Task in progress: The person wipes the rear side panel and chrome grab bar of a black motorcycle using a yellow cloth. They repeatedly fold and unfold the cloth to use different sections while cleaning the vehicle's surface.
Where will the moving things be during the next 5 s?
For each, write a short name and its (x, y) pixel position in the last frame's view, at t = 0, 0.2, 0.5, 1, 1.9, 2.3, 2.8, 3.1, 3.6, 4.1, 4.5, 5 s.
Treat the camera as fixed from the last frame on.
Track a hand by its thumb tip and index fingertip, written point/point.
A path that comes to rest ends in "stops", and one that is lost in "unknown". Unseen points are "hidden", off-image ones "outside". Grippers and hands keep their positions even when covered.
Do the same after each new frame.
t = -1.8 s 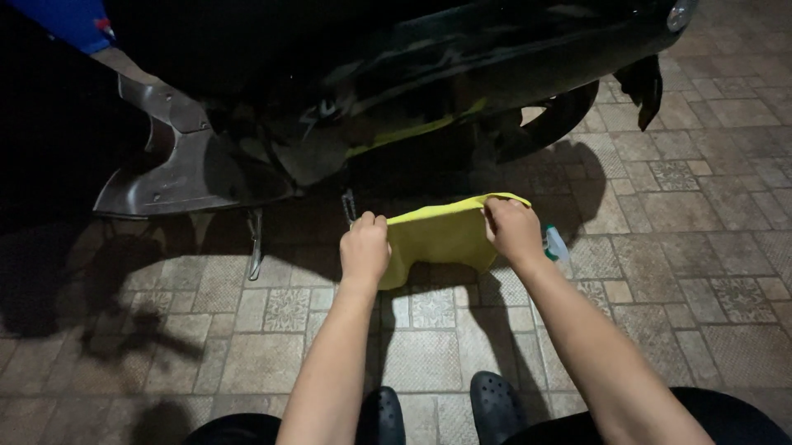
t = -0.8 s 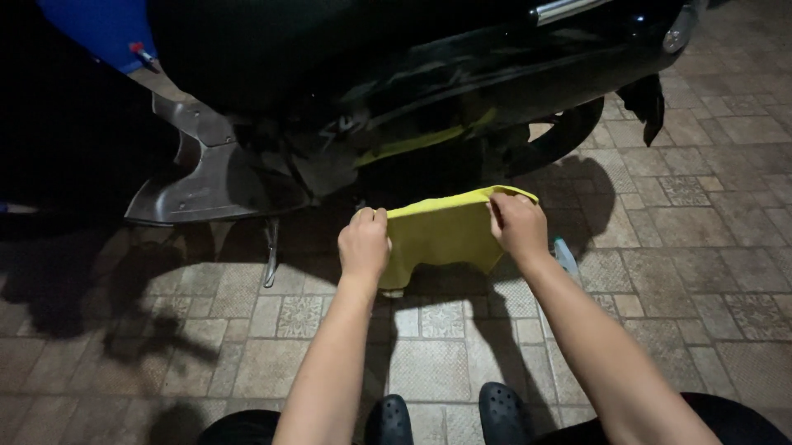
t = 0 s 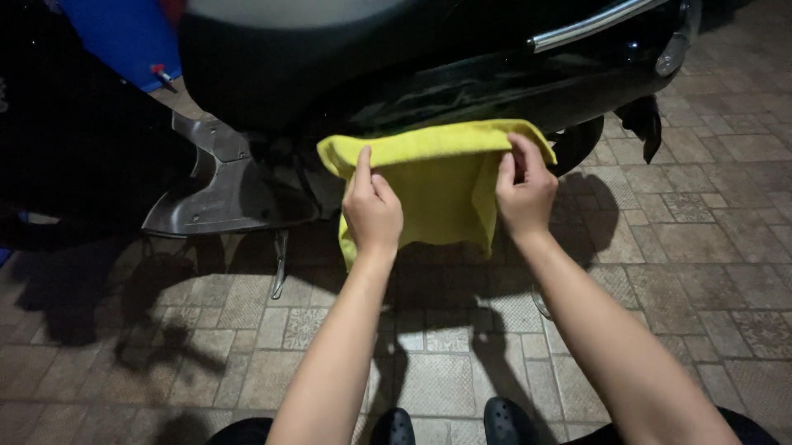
yellow cloth: (438, 185) (433, 152) (421, 134) (428, 121) (451, 117) (481, 119) (455, 144) (431, 137) (466, 124) (477, 127) (470, 129) (492, 117)
left hand: (373, 178)/(366, 146) (388, 161)/(360, 117) (400, 156)/(380, 95) (420, 133)/(393, 78) (451, 132)/(419, 82) (489, 126)/(453, 68) (451, 161)/(418, 112) (427, 146)/(383, 100) (485, 120)/(439, 71) (474, 136)/(445, 94) (450, 118)/(433, 83) (485, 108)/(466, 58)
right hand: (511, 155)/(512, 133) (488, 136)/(510, 99) (455, 130)/(493, 80) (457, 114)/(490, 60) (481, 101)/(515, 56) (509, 106)/(544, 75) (471, 136)/(511, 86) (442, 127)/(474, 90) (491, 103)/(522, 85) (508, 126)/(538, 77) (493, 118)/(518, 70) (516, 100)/(547, 77)

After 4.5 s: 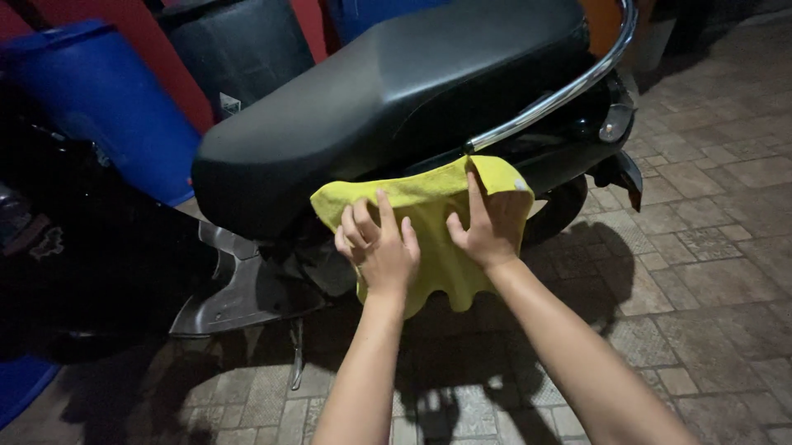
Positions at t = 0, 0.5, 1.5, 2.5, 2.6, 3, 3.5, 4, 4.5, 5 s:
yellow cloth: (428, 230) (453, 208) (469, 209) (461, 203) (466, 199) (495, 190) (494, 202) (451, 214) (494, 191) (531, 181)
left hand: (408, 221)/(381, 193) (444, 203)/(411, 164) (451, 221)/(444, 183) (445, 210)/(422, 168) (457, 207)/(429, 164) (491, 195)/(455, 163) (496, 213)/(477, 177) (454, 224)/(425, 188) (498, 195)/(472, 157) (536, 184)/(532, 146)
right hand: (452, 213)/(465, 169) (476, 187)/(504, 159) (505, 193)/(521, 163) (462, 197)/(496, 161) (470, 192)/(509, 162) (488, 178)/(530, 161) (512, 202)/(542, 165) (455, 224)/(471, 175) (500, 178)/(519, 127) (536, 167)/(579, 119)

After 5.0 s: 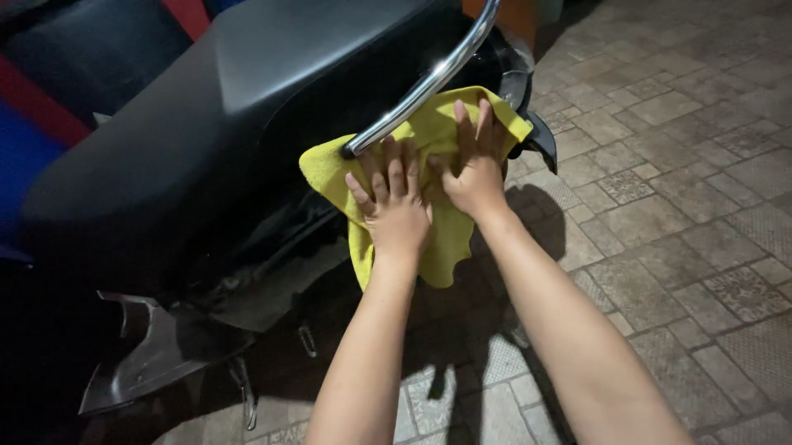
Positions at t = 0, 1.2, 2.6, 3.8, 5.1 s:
yellow cloth: (423, 180) (409, 182) (402, 192) (414, 207) (396, 182)
left hand: (428, 183)/(411, 144) (404, 202)/(380, 170) (397, 203)/(372, 164) (399, 231)/(408, 188) (400, 200)/(373, 153)
right hand: (429, 161)/(459, 104) (415, 167)/(420, 105) (393, 171)/(419, 121) (423, 183)/(452, 136) (405, 162)/(424, 117)

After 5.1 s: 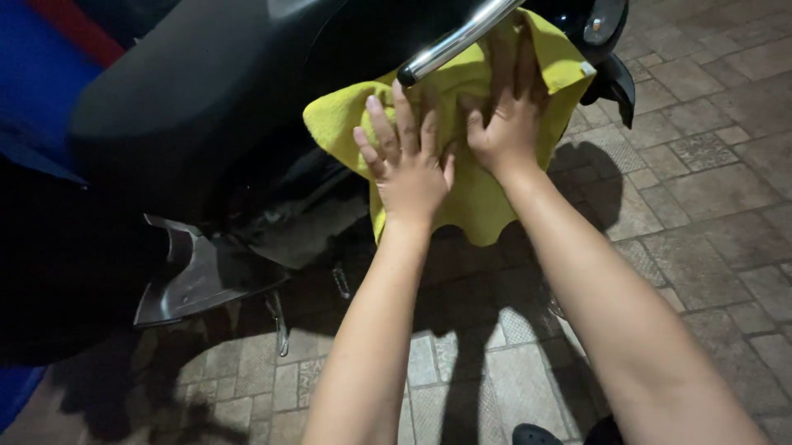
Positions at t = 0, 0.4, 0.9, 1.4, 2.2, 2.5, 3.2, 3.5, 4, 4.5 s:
yellow cloth: (453, 130) (451, 152) (395, 186) (333, 206) (365, 175) (381, 195) (290, 234) (288, 233) (296, 229) (305, 211)
left hand: (454, 152)/(431, 93) (455, 164)/(446, 124) (386, 200)/(372, 164) (327, 224)/(290, 191) (368, 178)/(322, 140) (372, 206)/(351, 172) (282, 237)/(225, 220) (271, 246)/(207, 229) (279, 244)/(212, 223) (300, 221)/(234, 187)
right hand: (467, 106)/(495, 54) (464, 133)/(503, 93) (406, 157)/(438, 104) (339, 212)/(329, 144) (370, 160)/(381, 100) (383, 180)/(398, 122) (278, 247)/(244, 204) (273, 248)/(234, 223) (278, 237)/(239, 209) (301, 207)/(277, 153)

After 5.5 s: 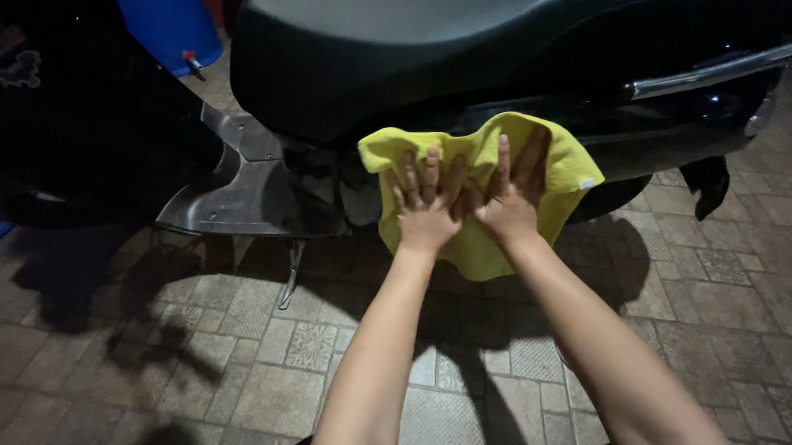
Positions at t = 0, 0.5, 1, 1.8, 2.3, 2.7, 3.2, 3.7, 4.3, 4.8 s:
yellow cloth: (475, 190) (429, 187) (433, 171) (511, 183) (465, 194) (418, 195) (429, 173) (469, 159) (525, 154) (550, 154)
left hand: (470, 188)/(467, 156) (403, 191)/(376, 152) (409, 172)/(383, 124) (498, 184)/(503, 144) (452, 193)/(449, 161) (402, 194)/(374, 162) (405, 182)/(370, 137) (462, 153)/(430, 108) (520, 154)/(508, 106) (546, 157)/(546, 108)
right hand: (463, 180)/(502, 133) (397, 183)/(408, 135) (415, 160)/(426, 109) (505, 171)/(551, 124) (464, 193)/(493, 144) (406, 197)/(413, 145) (414, 175)/(415, 117) (469, 153)/(492, 97) (532, 144)/(570, 97) (553, 158)/(594, 102)

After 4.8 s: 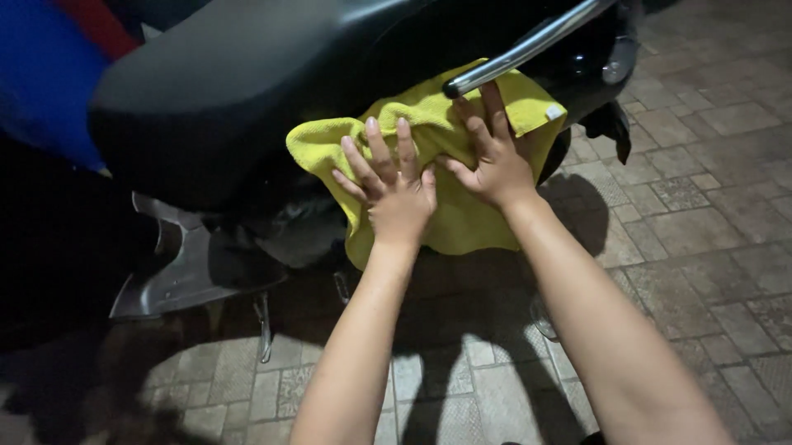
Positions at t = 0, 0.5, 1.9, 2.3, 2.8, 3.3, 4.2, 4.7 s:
yellow cloth: (431, 161) (487, 151) (539, 134) (506, 153) (509, 138) (536, 125) (521, 146) (455, 195)
left hand: (430, 163)/(404, 121) (491, 143)/(484, 106) (579, 113)/(589, 70) (528, 139)/(530, 113) (499, 126)/(509, 86) (521, 129)/(517, 105) (570, 138)/(585, 100) (447, 187)/(480, 158)
right hand: (438, 161)/(456, 100) (496, 135)/(541, 79) (565, 106)/(623, 83) (512, 135)/(557, 109) (511, 120)/(547, 58) (559, 113)/(566, 36) (548, 120)/(583, 88) (456, 190)/(476, 205)

